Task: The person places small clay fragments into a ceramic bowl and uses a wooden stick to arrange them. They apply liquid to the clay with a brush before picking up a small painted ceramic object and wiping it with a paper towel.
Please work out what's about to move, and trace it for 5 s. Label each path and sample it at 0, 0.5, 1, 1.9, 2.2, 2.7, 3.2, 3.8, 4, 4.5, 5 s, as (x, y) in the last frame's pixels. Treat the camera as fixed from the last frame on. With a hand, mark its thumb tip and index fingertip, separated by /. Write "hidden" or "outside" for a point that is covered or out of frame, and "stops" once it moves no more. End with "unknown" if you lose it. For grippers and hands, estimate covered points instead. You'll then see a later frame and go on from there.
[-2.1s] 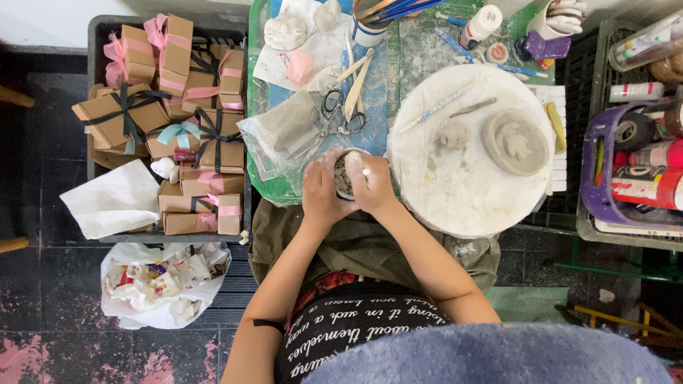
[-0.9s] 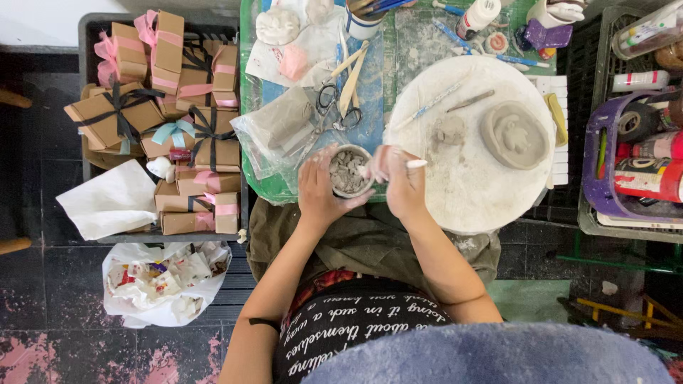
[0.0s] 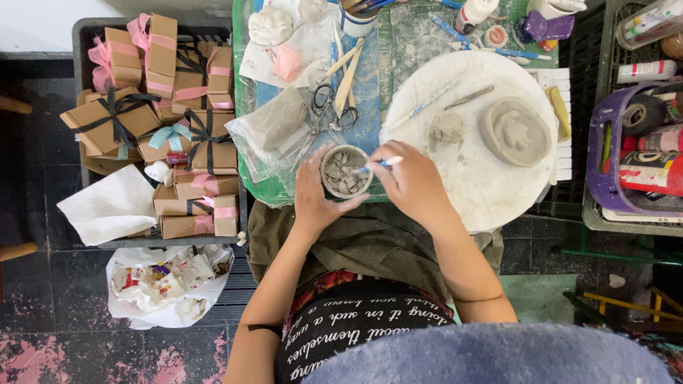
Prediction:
blue and white sculpting tool: (380, 164) (381, 169) (374, 168) (367, 166) (366, 182) (384, 166) (373, 153) (381, 144) stops
left hand: (364, 197)/(325, 148) (365, 192)/(323, 156) (364, 191)/(324, 154) (365, 190)/(324, 152) (365, 190)/(324, 151) (367, 190)/(325, 151) (368, 190)/(324, 150) (352, 190)/(356, 186) (350, 190)/(353, 183) (349, 178)/(346, 171) (342, 174)/(341, 169)
right hand: (369, 167)/(375, 165) (370, 173)/(371, 170) (365, 169)/(373, 164) (361, 166)/(364, 165) (353, 181)/(358, 178) (374, 167)/(375, 164) (363, 151)/(367, 148) (384, 156)/(399, 121) (387, 161)/(401, 127) (356, 184)/(362, 169) (357, 182)/(357, 171)

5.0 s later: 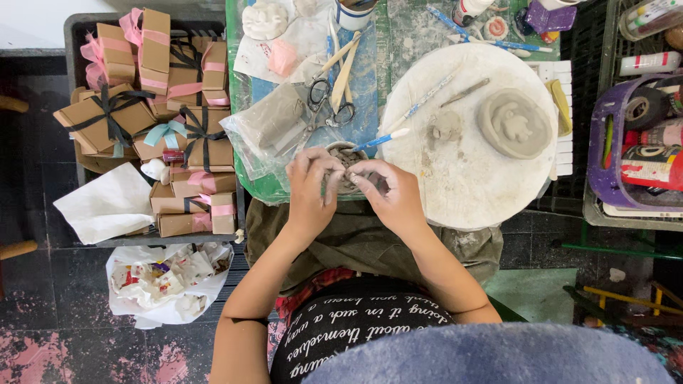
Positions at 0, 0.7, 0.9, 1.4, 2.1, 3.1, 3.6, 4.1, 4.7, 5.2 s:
small yellow and red painted object: (549, 36) (549, 36) (549, 36) (549, 36) (549, 36) (578, 31) (573, 48) (406, 163) (306, 179) (293, 181)
left hand: (340, 171)/(338, 167) (259, 158)/(270, 168) (257, 156)/(263, 170) (265, 153)/(281, 135) (424, 28)/(449, 33) (468, 3)/(493, 19) (459, 25)/(459, 46) (351, 180)/(351, 165) (294, 182)/(311, 179) (280, 179)/(305, 175)
right hand: (356, 180)/(355, 168) (354, 173)/(352, 164) (353, 175)/(355, 163) (358, 172)/(340, 160) (598, 59)/(606, 44) (560, 46)/(581, 30) (554, 73)/(585, 44) (419, 179)/(404, 153) (318, 195)/(318, 178) (306, 195)/(306, 180)

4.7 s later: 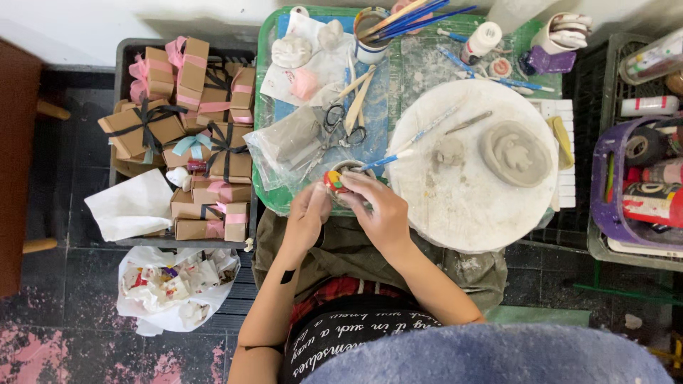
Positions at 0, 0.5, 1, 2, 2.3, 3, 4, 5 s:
small yellow and red painted object: (334, 181) (322, 182) (298, 178) (312, 178) (300, 179) (332, 202) (358, 206) (385, 216)
left hand: (322, 185)/(337, 183) (309, 181)/(332, 179) (284, 180)/(308, 177) (296, 178)/(325, 176) (288, 176)/(314, 172) (315, 193)/(325, 214) (313, 185)/(310, 182) (342, 180)/(342, 166)
right hand: (345, 196)/(347, 179) (333, 195)/(336, 181) (307, 189)/(307, 178) (341, 184)/(343, 176) (334, 198)/(333, 190) (329, 216)/(330, 189) (353, 213)/(349, 195) (380, 222)/(377, 204)

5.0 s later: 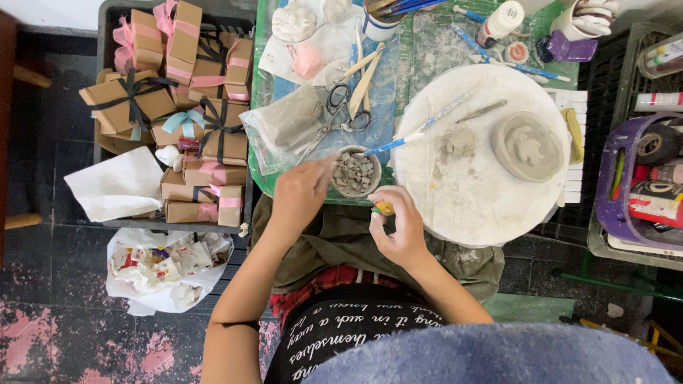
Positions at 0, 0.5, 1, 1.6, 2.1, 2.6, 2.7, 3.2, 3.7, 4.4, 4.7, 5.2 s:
small bowl of clay fragments: (354, 172) (353, 172) (396, 84) (409, 75) stops
small yellow and red painted object: (383, 208) (405, 210) (441, 215) (435, 190) (435, 189) (410, 189) (402, 188) (386, 189) (384, 184) (385, 178) (390, 178) (322, 190)
left hand: (338, 170)/(339, 155) (360, 199)/(334, 153) (402, 113)/(368, 71) (403, 116)/(378, 55) (400, 115)/(373, 66) (367, 169)/(398, 173) (364, 167)/(393, 169) (351, 169)/(380, 163) (350, 168)/(370, 165) (364, 179)/(375, 171) (349, 173)/(367, 171) (289, 177)/(289, 204)
right hand: (377, 213)/(375, 196) (395, 216)/(397, 198) (435, 213)/(437, 193) (438, 189)/(431, 180) (448, 179)/(434, 175) (385, 194)/(387, 182) (379, 196)/(380, 178) (378, 193)/(370, 179) (389, 194)/(381, 168) (388, 189)/(388, 164) (393, 189)/(393, 164) (325, 200)/(318, 177)

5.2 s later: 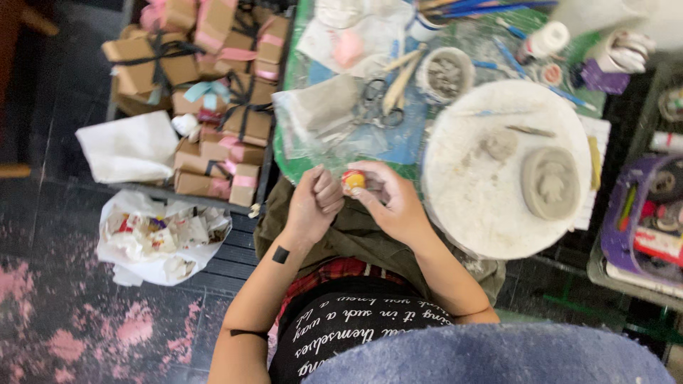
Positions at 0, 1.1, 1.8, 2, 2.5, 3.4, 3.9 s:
small yellow and red painted object: (353, 181) (287, 186) (409, 192) (390, 182) (386, 172) (191, 232) (277, 215)
left hand: (319, 165)/(315, 191) (128, 232)/(133, 220) (354, 176)/(348, 127) (350, 172)/(345, 137) (328, 159)/(331, 153) (122, 264)/(113, 266) (180, 235)/(176, 228)
right hand: (355, 192)/(351, 168) (292, 195)/(284, 172) (405, 197)/(407, 176) (387, 187)/(389, 169) (384, 179)/(384, 161) (198, 243)/(185, 226) (281, 225)/(271, 207)

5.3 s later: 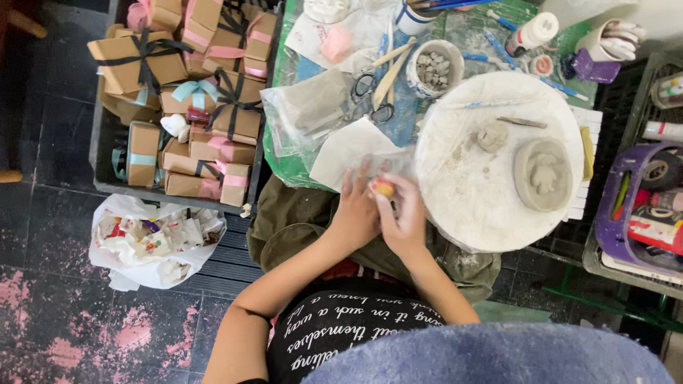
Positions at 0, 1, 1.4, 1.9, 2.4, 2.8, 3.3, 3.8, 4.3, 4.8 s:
small yellow and red painted object: (383, 189) (360, 162) (360, 161) (350, 154) (335, 152) (341, 156) stops
white paper towel: (350, 151) (380, 138) stops
left hand: (387, 213)/(389, 178) (357, 164)/(356, 155) (356, 164)/(353, 155) (346, 156)/(348, 141) (348, 162)/(348, 150) (355, 170)/(354, 161) (353, 164)/(351, 159) (355, 173)/(351, 170) (362, 135)/(368, 123) (423, 98)/(436, 20)
right hand: (380, 197)/(389, 177) (365, 169)/(364, 157) (364, 167)/(363, 156) (374, 165)/(368, 150) (361, 173)/(364, 163) (364, 172)/(361, 163) (359, 178)/(363, 164) (362, 176)/(362, 170) (365, 174)/(369, 170) (363, 176)/(369, 172)

